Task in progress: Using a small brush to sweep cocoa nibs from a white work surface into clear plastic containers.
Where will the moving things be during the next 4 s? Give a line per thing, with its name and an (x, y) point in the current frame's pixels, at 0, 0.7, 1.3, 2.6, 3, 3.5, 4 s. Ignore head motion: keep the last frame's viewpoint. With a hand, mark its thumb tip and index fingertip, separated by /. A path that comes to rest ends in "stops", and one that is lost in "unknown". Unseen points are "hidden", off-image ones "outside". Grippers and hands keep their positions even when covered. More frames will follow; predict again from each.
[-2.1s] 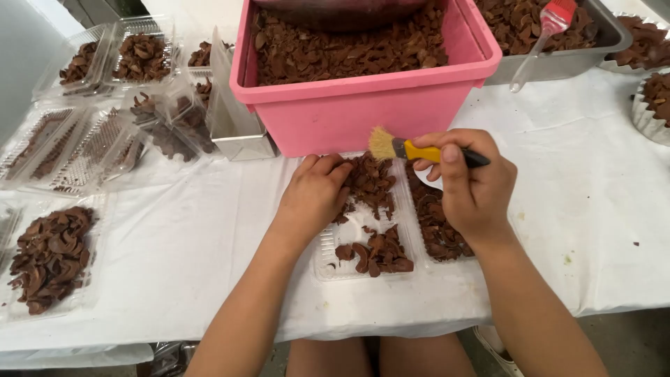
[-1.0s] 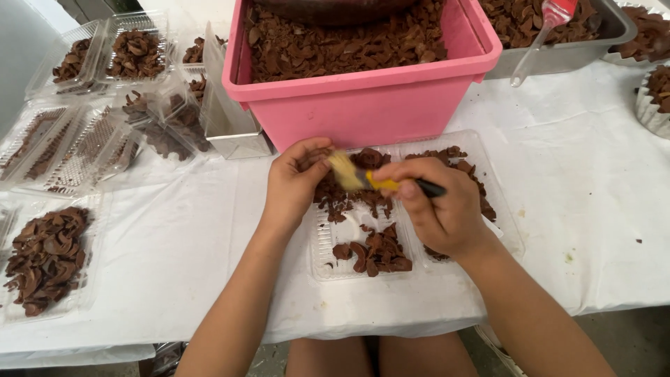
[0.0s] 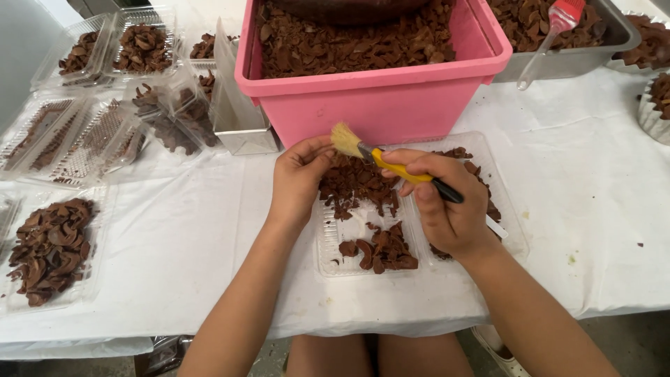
yellow and black handled brush: (392, 164) (383, 178) (403, 165) (431, 149) (434, 151) (427, 152) (418, 166)
brown cocoa piece: (333, 153) (321, 148) (317, 143) hidden hidden hidden hidden
left hand: (333, 155)/(333, 137) (325, 145)/(318, 129) (311, 138)/(309, 124) (367, 198)/(383, 186) (337, 187)/(331, 175) (338, 155)/(335, 149) (329, 151)/(335, 143)
right hand: (424, 183)/(411, 170) (417, 185)/(402, 177) (431, 175)/(416, 166) (470, 160)/(452, 149) (471, 158)/(454, 152) (472, 186)/(453, 160) (467, 183)/(443, 169)

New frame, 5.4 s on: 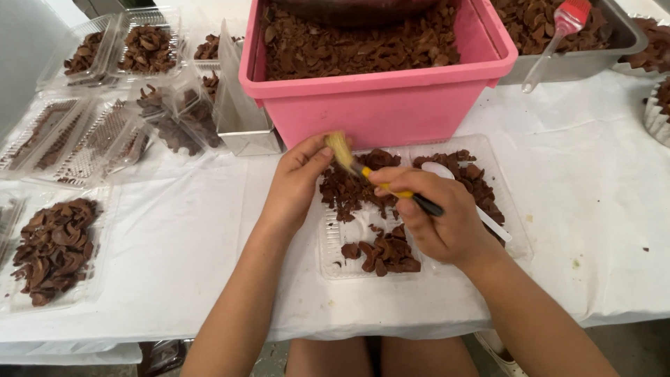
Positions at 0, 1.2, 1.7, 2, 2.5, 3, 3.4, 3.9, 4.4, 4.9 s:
yellow and black handled brush: (380, 182) (436, 158) (411, 169) (424, 163) (438, 158) (432, 162) (424, 166) (421, 171) (418, 171) (432, 166)
brown cocoa piece: hidden hidden (340, 154) (350, 165) hidden hidden hidden hidden hidden hidden
narrow brown cocoa piece: hidden hidden hidden hidden hidden hidden hidden (333, 146) (333, 146) (345, 249)
left hand: (330, 147)/(341, 128) (347, 179)/(352, 163) (334, 154)/(340, 142) (340, 165)/(351, 153) (356, 186)/(354, 158) (339, 187)/(340, 175) (339, 168)/(344, 159) (328, 149)/(332, 142) (327, 149)/(330, 142) (341, 241)/(353, 239)
right hand: (403, 198)/(394, 187) (480, 167)/(457, 157) (452, 197)/(430, 176) (450, 164)/(439, 160) (471, 159)/(455, 153) (463, 162)/(449, 159) (455, 170)/(440, 164) (466, 190)/(444, 175) (464, 204)/(443, 182) (467, 167)/(449, 164)

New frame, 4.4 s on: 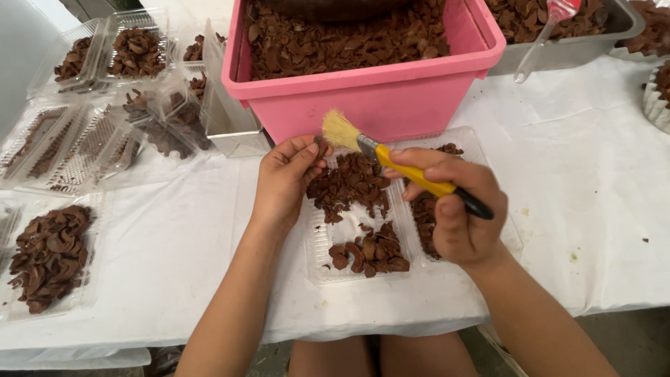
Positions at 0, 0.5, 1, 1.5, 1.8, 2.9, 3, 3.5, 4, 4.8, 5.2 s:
yellow and black handled brush: (403, 168) (419, 162) (419, 163) (420, 163) (411, 159) (390, 172) (385, 173) (394, 166) (396, 171) (417, 154) (419, 153)
narrow brown cocoa piece: (320, 145) (333, 249) (319, 255) stops
dark cocoa piece: hidden hidden hidden hidden (340, 159) (321, 151) (321, 151) (333, 156) (333, 159) (333, 259) (333, 259)
left hand: (317, 147)/(321, 140) (332, 240)/(345, 238) (331, 204)/(326, 170) (332, 179)/(332, 167) (335, 159)/(338, 147) (316, 143)/(324, 132) (315, 145)/(326, 136) (329, 151)/(340, 144) (326, 151)/(337, 147) (344, 230)/(352, 217) (325, 200)/(334, 176)
right hand: (450, 200)/(429, 178) (453, 162)/(437, 159) (448, 162)/(435, 160) (450, 163)/(437, 160) (456, 172)/(437, 160) (432, 178)/(413, 171) (420, 186)/(404, 175) (429, 179)/(414, 167) (427, 182)/(412, 171) (450, 161)/(438, 156) (453, 156)/(441, 151)

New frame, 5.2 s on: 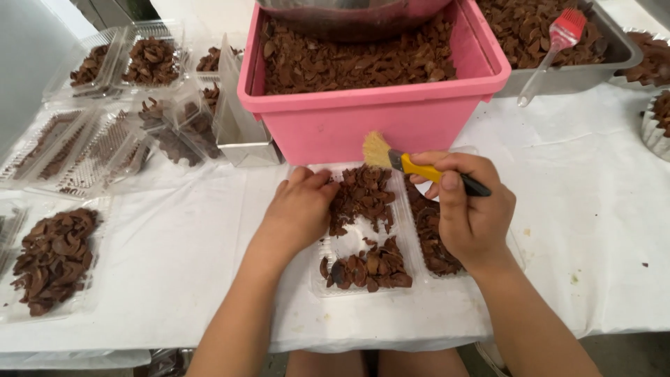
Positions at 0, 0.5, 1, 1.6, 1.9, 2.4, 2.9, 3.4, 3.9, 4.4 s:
yellow and black handled brush: (422, 170) (419, 172) (414, 172) (398, 176) (403, 174) (395, 177) (426, 167) (433, 164) (395, 183) (424, 170)
brown cocoa piece: hidden hidden (339, 172) (326, 159) (318, 153) (327, 161) (356, 241) hidden hidden hidden
left hand: (327, 211)/(337, 188) (326, 194)/(329, 186) (342, 179)/(343, 164) (326, 162)/(320, 148) (314, 161)/(309, 142) (325, 165)/(324, 146) (348, 238)/(367, 231) (346, 239)/(366, 234) (360, 209)/(355, 167) (362, 215)/(357, 171)
right hand: (455, 174)/(443, 169) (449, 169)/(438, 167) (448, 174)/(434, 168) (435, 198)/(419, 181) (445, 191)/(427, 176) (428, 202)/(413, 183) (455, 171)/(444, 167) (463, 163)/(448, 161) (404, 183)/(395, 179) (453, 166)/(439, 164)

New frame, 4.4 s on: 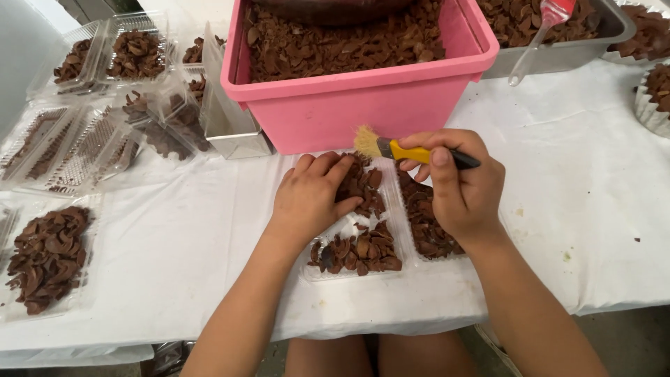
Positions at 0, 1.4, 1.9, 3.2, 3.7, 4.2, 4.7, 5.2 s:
yellow and black handled brush: (411, 153) (384, 162) (365, 181) (417, 159) (409, 163) (382, 180) (391, 168) (372, 174)
left hand: (355, 202)/(349, 159) (322, 156)/(318, 134) (322, 163)/(324, 136) (341, 185)/(346, 166) (322, 159)/(326, 148) (314, 156)/(311, 134) (308, 149)/(304, 133) (312, 154)/(311, 137)
right hand: (440, 147)/(427, 147) (416, 183)/(400, 168) (384, 194)/(376, 185) (446, 154)/(432, 154) (436, 158)/(423, 158) (408, 182)/(394, 178) (431, 184)/(409, 172) (401, 198)/(386, 184)

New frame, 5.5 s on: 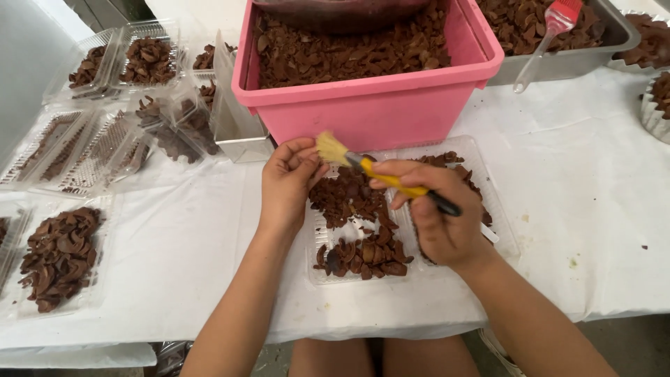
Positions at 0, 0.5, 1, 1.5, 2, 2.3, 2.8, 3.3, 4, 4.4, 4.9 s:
yellow and black handled brush: (385, 176) (426, 158) (423, 158) (420, 161) (384, 183) (390, 169) (387, 189) (420, 165) (406, 165) (417, 167) (405, 170)
brown cocoa piece: hidden hidden hidden hidden (332, 150) (331, 153) (328, 148) (341, 166) hidden hidden hidden
left hand: (316, 156)/(313, 141) (359, 232)/(381, 217) (335, 222)/(340, 186) (336, 184)/(342, 170) (327, 158)/(327, 142) (328, 156)/(328, 140) (323, 155)/(324, 140) (336, 174)/(340, 155) (364, 206)/(360, 165) (344, 176)/(348, 164) (325, 157)/(328, 144)
right hand: (421, 200)/(398, 184) (473, 162)/(451, 155) (466, 159)/(447, 155) (461, 161)/(443, 158) (406, 183)/(399, 180) (428, 181)/(410, 171) (417, 186)/(404, 183) (464, 157)/(442, 155) (421, 160)/(416, 161) (448, 164)/(432, 161) (448, 184)/(428, 172)

